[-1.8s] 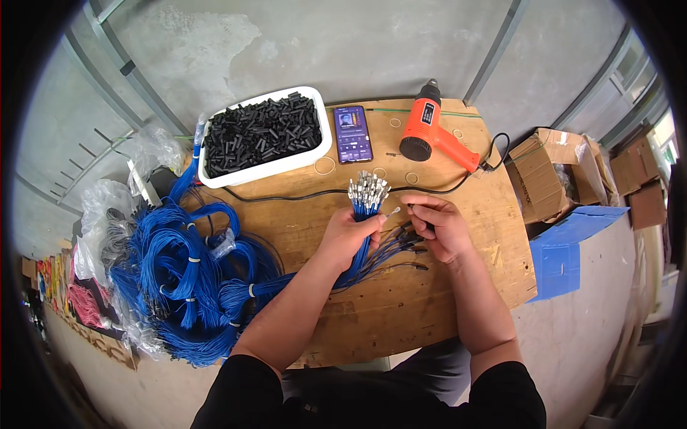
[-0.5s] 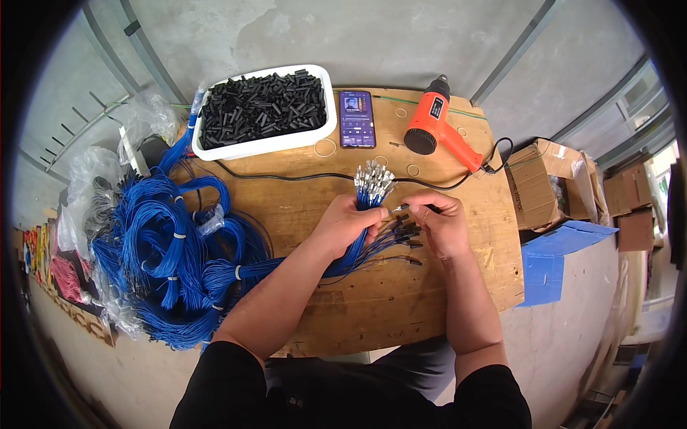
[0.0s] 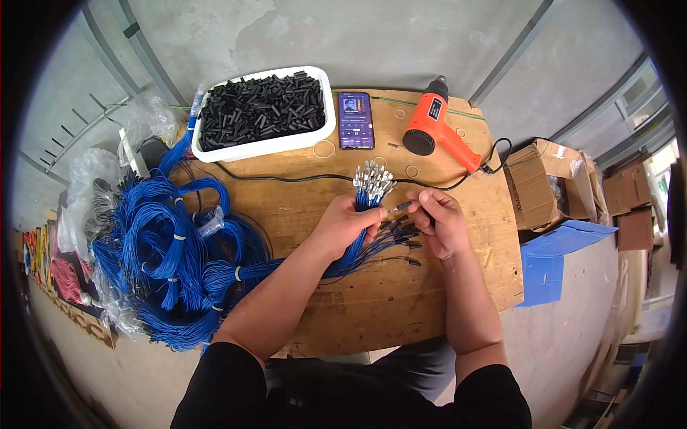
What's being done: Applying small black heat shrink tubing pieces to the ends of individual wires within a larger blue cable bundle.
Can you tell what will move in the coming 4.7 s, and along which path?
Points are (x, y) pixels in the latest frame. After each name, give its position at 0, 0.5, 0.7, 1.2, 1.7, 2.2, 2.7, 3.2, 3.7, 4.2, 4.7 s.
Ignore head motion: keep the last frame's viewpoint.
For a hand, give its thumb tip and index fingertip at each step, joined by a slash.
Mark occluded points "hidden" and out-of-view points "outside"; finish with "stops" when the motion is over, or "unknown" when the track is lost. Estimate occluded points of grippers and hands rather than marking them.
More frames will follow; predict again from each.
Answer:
handful of black heat shrink tubes: (430, 219) hidden hidden hidden hidden (456, 208) (430, 205) stops
right hand: (420, 196)/(412, 193) (412, 200)/(407, 204) (410, 201)/(407, 206) (395, 221)/(396, 218) (392, 228)/(393, 223) (452, 188)/(450, 196) (411, 203)/(406, 197) (406, 207)/(404, 206) (404, 208)/(401, 208) (413, 202)/(408, 191) (407, 207)/(409, 198)

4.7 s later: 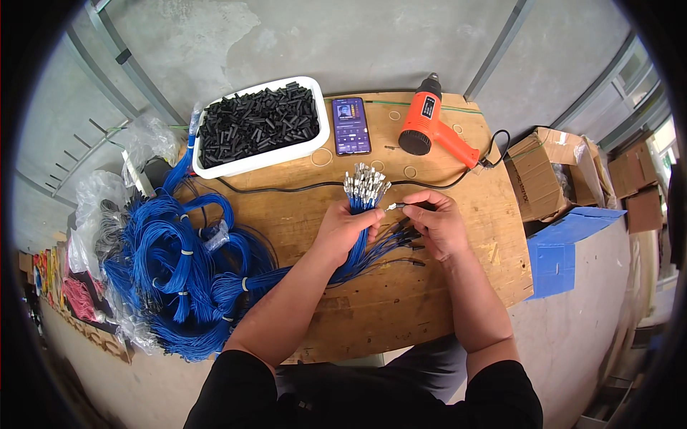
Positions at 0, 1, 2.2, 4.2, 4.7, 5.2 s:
blue wire bundle with metal terminals: (362, 204) (366, 205) (369, 207) (376, 207) (387, 226) (375, 231)
left hand: (382, 212)/(378, 216) (383, 217)/(382, 217) (387, 217)/(385, 220) (390, 213)/(400, 211) (400, 235)/(410, 230) (398, 236)/(400, 242)
right hand: (407, 208)/(408, 199) (407, 207)/(406, 199) (415, 201)/(408, 205) (405, 153)/(397, 147) (412, 174)/(397, 185) (370, 190)/(385, 213)

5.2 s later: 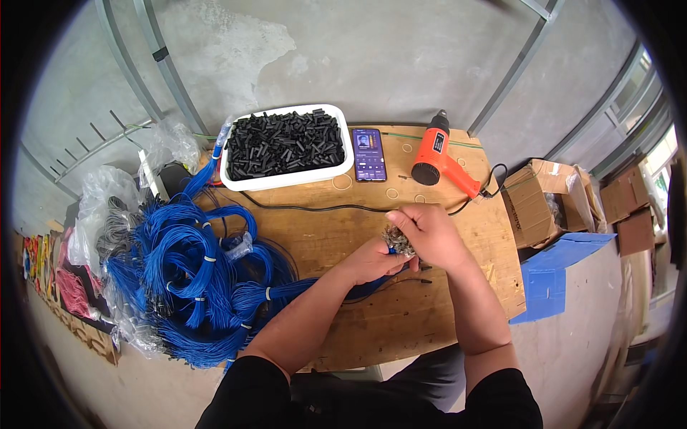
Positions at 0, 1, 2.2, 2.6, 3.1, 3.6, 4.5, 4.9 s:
blue wire bundle with metal terminals: (393, 250) (383, 231) (380, 229) (379, 228) (377, 227) (376, 227) (381, 230) (382, 230)
left hand: (411, 255)/(413, 261) (400, 239)/(401, 234) (399, 234)/(398, 233) (399, 233)/(397, 234) (397, 232)/(394, 233) (397, 232)/(394, 232) (399, 236)/(396, 239) (400, 237)/(397, 240)
right hand: (394, 213)/(404, 234) (420, 228)/(417, 227) (441, 217)/(434, 213) (440, 212)/(433, 212) (427, 222)/(421, 221) (420, 228)/(420, 222) stops

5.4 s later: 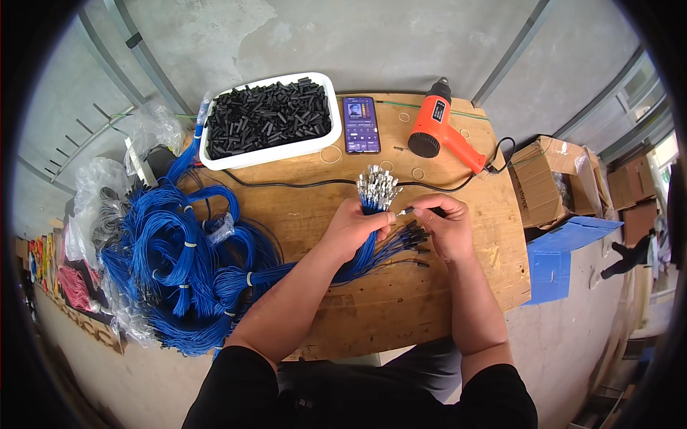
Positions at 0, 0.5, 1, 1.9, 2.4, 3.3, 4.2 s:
right hand: (417, 211)/(416, 204) (424, 208)/(422, 198) (427, 200)/(418, 205) (420, 207)/(419, 204) (414, 208)/(412, 210) (443, 191)/(433, 185) (440, 193)/(432, 186)

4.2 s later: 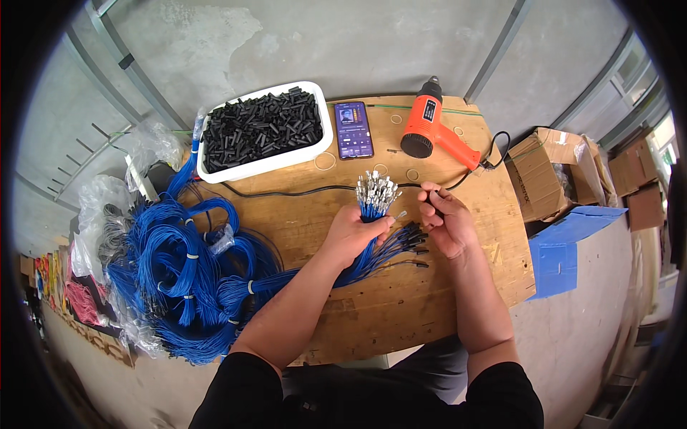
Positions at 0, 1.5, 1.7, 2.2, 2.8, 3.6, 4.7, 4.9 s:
black heat shrink tube piece: (428, 194) (406, 208) (404, 209) (406, 211) (408, 211) (403, 218) hidden hidden
left hand: (392, 222)/(390, 221) (388, 215)/(384, 222) (388, 216)/(384, 223) (389, 221)/(388, 226) (390, 220)/(388, 224) (393, 224)/(391, 225) (395, 228)/(401, 230) (395, 230)/(401, 232)
right hand: (435, 192)/(427, 186) (413, 210)/(411, 201) (411, 211)/(409, 202) (412, 209)/(409, 201) (414, 207)/(413, 203) (416, 208)/(410, 211) (415, 204)/(414, 201) (413, 202)/(412, 204)

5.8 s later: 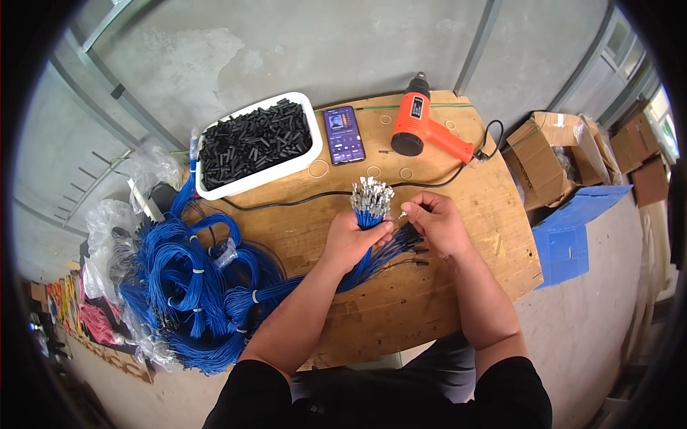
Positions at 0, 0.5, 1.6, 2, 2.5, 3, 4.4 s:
black heat shrink tube piece: hidden hidden (416, 195) (413, 196) (407, 204) (400, 206) (402, 207)
right hand: (405, 204)/(407, 212) (401, 205)/(405, 213) (422, 192)/(417, 186) (422, 194)/(414, 190) (414, 200)/(407, 199) (407, 206)/(406, 200) (410, 206)/(407, 199)

